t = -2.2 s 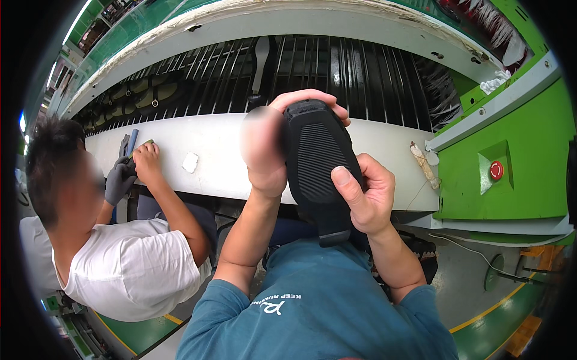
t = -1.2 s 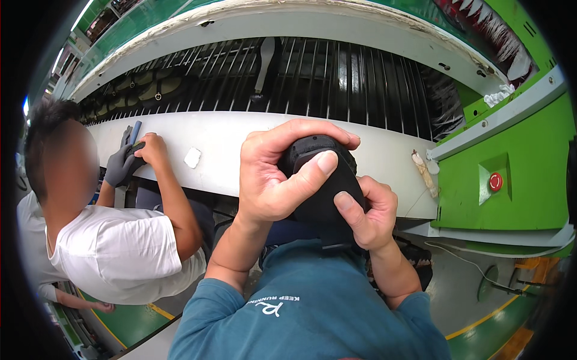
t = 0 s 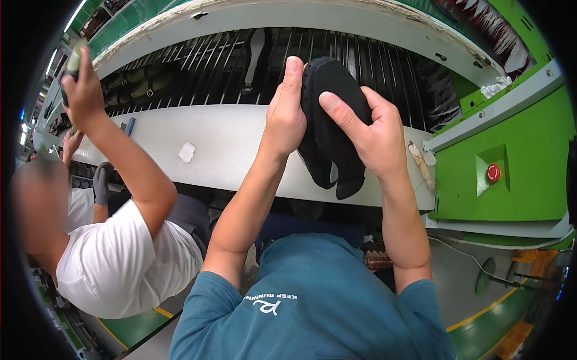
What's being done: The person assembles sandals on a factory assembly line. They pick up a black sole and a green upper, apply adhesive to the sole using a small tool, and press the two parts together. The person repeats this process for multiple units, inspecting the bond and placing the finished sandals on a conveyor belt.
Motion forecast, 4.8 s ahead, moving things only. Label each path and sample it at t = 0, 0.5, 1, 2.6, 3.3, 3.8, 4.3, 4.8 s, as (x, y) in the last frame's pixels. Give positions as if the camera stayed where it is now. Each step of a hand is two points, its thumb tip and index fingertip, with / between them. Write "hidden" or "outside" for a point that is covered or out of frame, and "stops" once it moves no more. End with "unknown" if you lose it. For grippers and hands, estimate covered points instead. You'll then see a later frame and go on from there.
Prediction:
black dotted shoe upper on green last: (312, 121) (317, 136) (290, 104) (293, 184) (311, 179) (341, 186) (350, 180) (343, 175)
black rubber sole: (338, 126) (344, 122) (314, 149) (286, 220) (315, 199) (351, 208) (356, 202) (349, 190)
left hand: (285, 58)/(337, 74) (307, 54)/(343, 76) (288, 122)/(314, 92) (319, 209)/(309, 176) (329, 207)/(325, 155) (355, 210)/(359, 169) (358, 206)/(365, 158) (343, 207)/(356, 153)
right hand: (325, 101)/(331, 107) (333, 92)/(337, 103) (335, 144)/(341, 147) (317, 208)/(340, 182) (329, 205)/(311, 138) (344, 211)/(335, 150) (351, 205)/(342, 142) (368, 202)/(328, 141)

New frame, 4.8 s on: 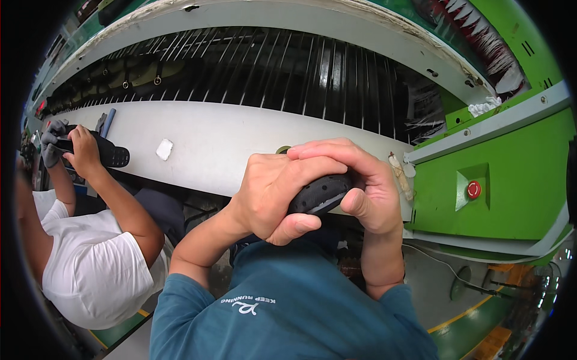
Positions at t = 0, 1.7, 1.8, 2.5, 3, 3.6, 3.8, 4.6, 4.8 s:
black dotted shoe upper on green last: (319, 190) (302, 152) (301, 152) (307, 144) (274, 116) (260, 107) (258, 107) (262, 114) (259, 114)
black rubber sole: (325, 206) (328, 171) (331, 172) (360, 195) (308, 154) (292, 135) stops
left hand: (318, 222)/(334, 167) (259, 195)/(244, 165) (259, 190)/(243, 157) (337, 152)/(320, 96) (307, 123)/(285, 75) (205, 99)/(267, 69) (206, 97)/(266, 71) (216, 87)/(271, 72) (217, 88)/(271, 72)
right hand: (342, 220)/(306, 154) (348, 143)/(361, 130) (347, 138)/(366, 126) (334, 180)/(354, 179) (286, 173)/(330, 128) (275, 142)/(306, 104) stops

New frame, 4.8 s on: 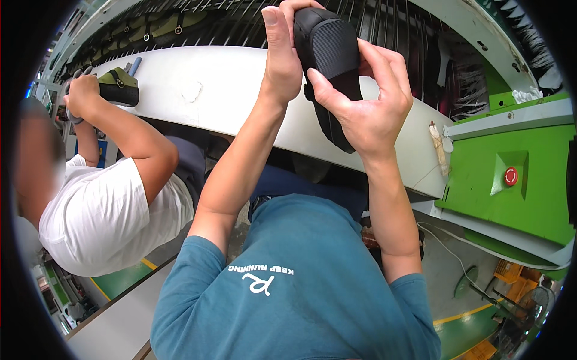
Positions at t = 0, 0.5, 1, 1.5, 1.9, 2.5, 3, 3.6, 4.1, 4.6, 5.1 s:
black dotted shoe upper on green last: (305, 47) (308, 38) (319, 45) (329, 44) (340, 48) (327, 56) (303, 69) (297, 111) (300, 107) (314, 102) (313, 105)
black rubber sole: (335, 72) (338, 79) (339, 98) (349, 112) (344, 114) (343, 103) (340, 120) (314, 133) (311, 128) (314, 126) (309, 130)
left hand: (260, 12)/(320, 9) (344, 46)/(322, 15) (342, 61)/(327, 17) (351, 66)/(336, 18) (364, 74)/(359, 35) (351, 82)/(337, 21) (308, 90)/(307, 43) (278, 136)/(268, 101) (278, 121)/(266, 100) (283, 109)/(266, 88) (296, 116)/(262, 91)
right hand: (316, 77)/(356, 43) (316, 83)/(356, 46) (344, 84)/(367, 45) (351, 73)/(365, 50) (360, 78)/(375, 54) (362, 77)/(368, 61) (330, 84)/(343, 81) (296, 134)/(302, 122) (292, 124)/(312, 113) (338, 126)/(352, 116) (330, 124)/(351, 112)

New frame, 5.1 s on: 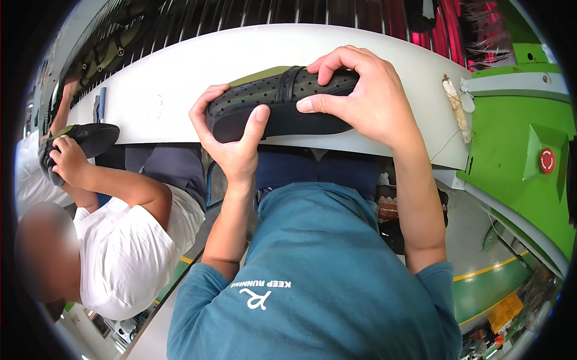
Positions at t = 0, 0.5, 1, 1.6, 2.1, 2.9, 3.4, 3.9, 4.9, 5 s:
black dotted shoe upper on green last: (281, 88) (281, 64) (321, 69) (321, 80) (329, 77) (337, 74) (340, 75) (341, 72) (304, 61) (302, 71)
black rubber sole: (284, 121) (303, 67) (313, 103) (314, 109) (323, 105) (337, 97) (343, 98) (349, 93) (296, 50) (314, 91)
left hand: (265, 108)/(217, 91) (294, 89)/(227, 55) (294, 115)/(288, 69) (304, 111)/(297, 85) (317, 102)/(297, 86) (322, 98)/(298, 82) (323, 98)/(299, 82) (324, 95)/(299, 79) (327, 129)/(320, 129) (324, 158)/(314, 136)
right hand: (309, 107)/(334, 85) (315, 61)/(340, 44) (329, 105)/(348, 83) (331, 99)/(353, 92) (335, 95)/(358, 86) (353, 87)/(379, 84) (375, 90)/(383, 86) (391, 95)/(397, 88) (324, 96)/(327, 33) (342, 87)/(324, 33)

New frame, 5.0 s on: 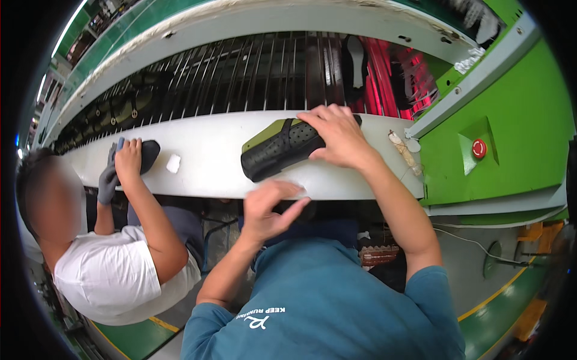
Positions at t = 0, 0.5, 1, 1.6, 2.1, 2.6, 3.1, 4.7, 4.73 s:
black dotted shoe upper on green last: (287, 144) (287, 159) (286, 162) (290, 154) (284, 148) (248, 108) hidden outside outside
black rubber sole: (296, 158) (304, 174) (304, 179) (306, 166) (298, 160) (281, 116) outside outside outside
black dotted shoe upper on green last: (355, 66) (355, 66) (355, 66) (355, 66) (355, 66) (355, 66) (355, 66) (357, 90) (350, 94)
left hand: (305, 203)/(297, 186) (292, 195)/(254, 148) (285, 189)/(256, 149) (283, 186)/(253, 148) (277, 184)/(248, 151) (215, 215)/(185, 163) unknown
right hand: (315, 154)/(301, 116) (298, 184)/(291, 124) (298, 181)/(291, 125) (322, 121)/(330, 94) (320, 92)/(322, 112) outside outside outside outside

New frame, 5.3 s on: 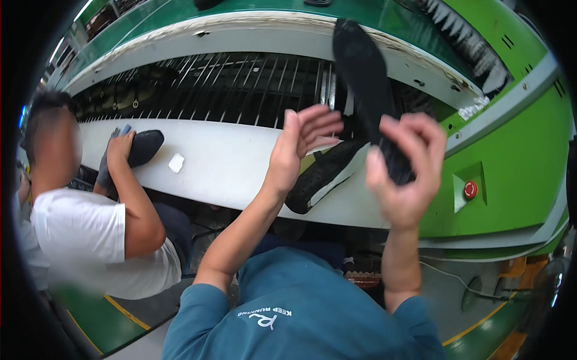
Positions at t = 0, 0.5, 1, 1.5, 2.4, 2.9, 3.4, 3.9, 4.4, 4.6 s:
black dotted shoe upper on green last: (326, 174) (326, 174) (326, 174) (323, 171) (329, 162) (333, 162) (332, 164) (337, 167) (332, 166) (329, 161)
black rubber sole: (371, 94) (313, 146) (374, 165) (409, 182) (379, 184) (365, 163) (361, 170) stops
small tape-wrapped pointed tool: (403, 183) (403, 183) (403, 183) (403, 183) (403, 183) (403, 183) (410, 172) (477, 171) (442, 123) (431, 113)
left hand: (291, 114)/(330, 111) (255, 96)/(328, 76) (349, 134)/(380, 133) (349, 163)/(339, 132) (337, 146)/(343, 122) (333, 136)/(345, 117) (335, 142)/(342, 120) (355, 155)/(352, 123) (352, 153)/(345, 126) (348, 147)/(343, 122)
right hand: (371, 154)/(384, 124) (317, 221)/(330, 198) (339, 206)/(373, 173) (399, 192)/(384, 170) (383, 200)/(349, 185) (368, 155)/(379, 143) (405, 167)/(408, 158) (569, 178)/(551, 174) (537, 138)/(475, 119) (532, 126)/(463, 110)

